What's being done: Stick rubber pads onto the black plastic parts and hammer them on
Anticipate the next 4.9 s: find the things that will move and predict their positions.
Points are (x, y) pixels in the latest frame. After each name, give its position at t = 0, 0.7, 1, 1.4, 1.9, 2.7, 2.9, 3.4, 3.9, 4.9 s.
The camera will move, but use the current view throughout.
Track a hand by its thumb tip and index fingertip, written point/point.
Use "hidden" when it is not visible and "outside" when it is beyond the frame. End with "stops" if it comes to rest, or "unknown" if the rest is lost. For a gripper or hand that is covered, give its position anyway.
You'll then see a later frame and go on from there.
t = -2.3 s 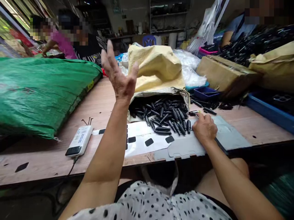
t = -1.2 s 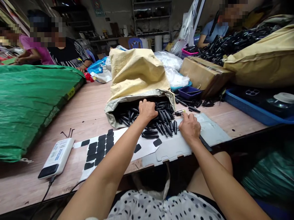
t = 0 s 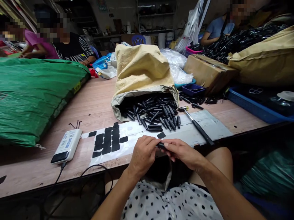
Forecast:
black plastic part: (161, 146) (161, 152) (161, 153) (162, 156) (161, 156) stops
left hand: (155, 146)/(163, 141) (158, 154)/(161, 149) (157, 154)/(160, 152) (156, 158)/(161, 157) (156, 156)/(159, 155) (157, 156)/(159, 154) (158, 156)/(160, 154) (156, 153)/(155, 165) (157, 156)/(161, 155) (157, 157)/(162, 155)
right hand: (162, 143)/(158, 148) (165, 156)/(159, 151) (164, 157)/(164, 157) (165, 158)/(170, 165) (164, 161)/(167, 160) (164, 151)/(166, 161) (164, 151)/(167, 162) (164, 149)/(164, 161) (164, 158)/(162, 157) (163, 160)/(163, 158)

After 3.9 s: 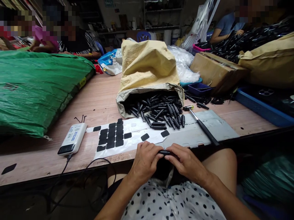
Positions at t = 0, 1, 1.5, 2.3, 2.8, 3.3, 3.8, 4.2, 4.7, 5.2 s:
small hammer with yellow tip and black handle: (202, 125) (202, 125) (201, 125) (175, 150) (173, 151) (207, 126) (201, 123) stops
black plastic part: (164, 152) (164, 152) (157, 139) (155, 137) (156, 137) (156, 137) (160, 145) hidden hidden hidden
left hand: (161, 154)/(165, 153) (161, 154)/(165, 153) (156, 142)/(156, 139) (157, 140)/(156, 135) (157, 140)/(156, 135) (158, 140)/(156, 136) (162, 150)/(160, 146) (166, 184)/(167, 175) (147, 114)/(146, 116) (121, 119)/(125, 119)
right hand: (168, 156)/(165, 155) (167, 157)/(167, 156) (189, 127)/(192, 122) (172, 151)/(168, 138) (170, 152)/(165, 138) (202, 123)/(201, 115) (196, 118)/(195, 112) stops

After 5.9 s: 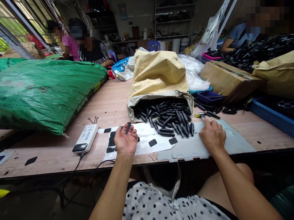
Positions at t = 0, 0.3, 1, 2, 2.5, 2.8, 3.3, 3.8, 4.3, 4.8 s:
small hammer with yellow tip and black handle: (211, 132) (211, 132) (211, 131) (213, 132) (213, 133) (215, 137) (179, 164) (194, 156) (214, 135) (214, 136)
black plastic part: (156, 127) (156, 127) (156, 127) (156, 126) (160, 141) (161, 143) (160, 143) (162, 143) (160, 139) (169, 180)
left hand: (121, 126)/(127, 125) (118, 127)/(124, 125) (139, 121)/(146, 122) (158, 125)/(154, 128) (161, 143)/(160, 141) (164, 146)/(164, 142) (163, 145)/(164, 143) (163, 146)/(163, 142) (159, 137)/(157, 145) (169, 189)/(170, 181)
right hand: (205, 126)/(206, 121) (205, 127)/(206, 120) (205, 126)/(206, 120) (205, 126)/(206, 120) (206, 126)/(206, 119) (209, 129)/(208, 121) (177, 161)/(170, 146) (190, 153)/(186, 139) (209, 130)/(207, 123) (209, 130)/(207, 123)

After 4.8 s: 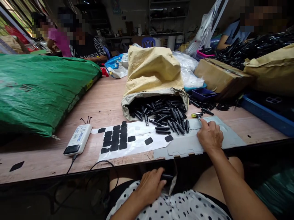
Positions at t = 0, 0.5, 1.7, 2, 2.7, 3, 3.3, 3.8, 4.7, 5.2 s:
small hammer with yellow tip and black handle: (209, 132) (209, 132) (196, 148) (175, 157) (212, 131) stops
black plastic part: (147, 120) (146, 118) (157, 139) (155, 139) (155, 139) (155, 138) (155, 138) (156, 139) stops
left hand: (166, 186)/(167, 178) (148, 119)/(146, 122) (159, 141)/(159, 138) (159, 141)/(159, 139) (155, 141)/(156, 137) (155, 140)/(155, 137) (157, 140)/(156, 137) (158, 141)/(157, 138) (154, 142)/(158, 141) (157, 141)/(159, 139)
right hand: (204, 126)/(202, 120) (203, 127)/(202, 120) (190, 138)/(188, 128) (172, 153)/(165, 141) (204, 127)/(203, 118) (205, 124)/(204, 117) (204, 124)/(204, 117) (191, 127)/(191, 120) (161, 141)/(163, 145) (161, 143)/(165, 144)

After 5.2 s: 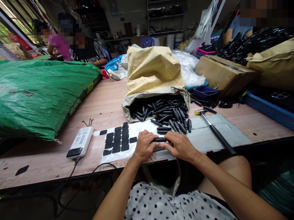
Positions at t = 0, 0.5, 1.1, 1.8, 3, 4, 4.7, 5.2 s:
small hammer with yellow tip and black handle: (215, 130) (215, 130) (215, 130) (215, 130) (204, 145) (214, 132) (213, 130) (213, 129)
black plastic part: (159, 140) (159, 139) (159, 141) (169, 184) hidden hidden hidden hidden
black plastic part: (163, 132) (163, 132) (163, 132) (163, 132) (160, 138) (161, 138) (162, 140) hidden
left hand: (158, 142)/(160, 140) (159, 142)/(160, 141) (161, 144)/(162, 141) (173, 195)/(170, 186) (161, 140)/(161, 136) (161, 140)/(160, 137) (161, 139)/(162, 141) (169, 159)/(169, 153)
right hand: (162, 144)/(167, 144) (162, 141)/(165, 144) (172, 141)/(171, 141) (174, 139)/(173, 139) (196, 137)/(193, 126) (206, 128)/(203, 118) (208, 122)/(207, 116) (207, 122)/(207, 116)

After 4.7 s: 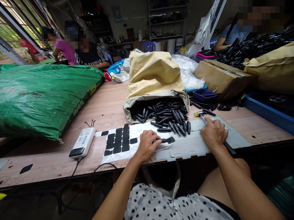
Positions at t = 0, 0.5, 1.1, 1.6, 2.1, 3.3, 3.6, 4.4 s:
small hammer with yellow tip and black handle: (213, 131) (213, 131) (213, 131) (198, 148) (184, 154) (218, 135) stops
black plastic part: (164, 130) (164, 130) (163, 138) (160, 140) (159, 140) (163, 140) (160, 140) (158, 137)
left hand: (161, 140)/(162, 142) (169, 160)/(169, 154) (162, 139)/(161, 137) (161, 143)/(161, 139) (160, 142)/(161, 138) (161, 139)/(161, 140) (162, 144)/(162, 139) (157, 136)/(158, 134)
right hand: (207, 124)/(206, 118) (207, 124)/(207, 118) (204, 122)/(206, 117) (189, 137)/(185, 125) (176, 147)/(169, 137) (164, 144)/(162, 135) (164, 141)/(163, 138) (161, 139)/(160, 136)

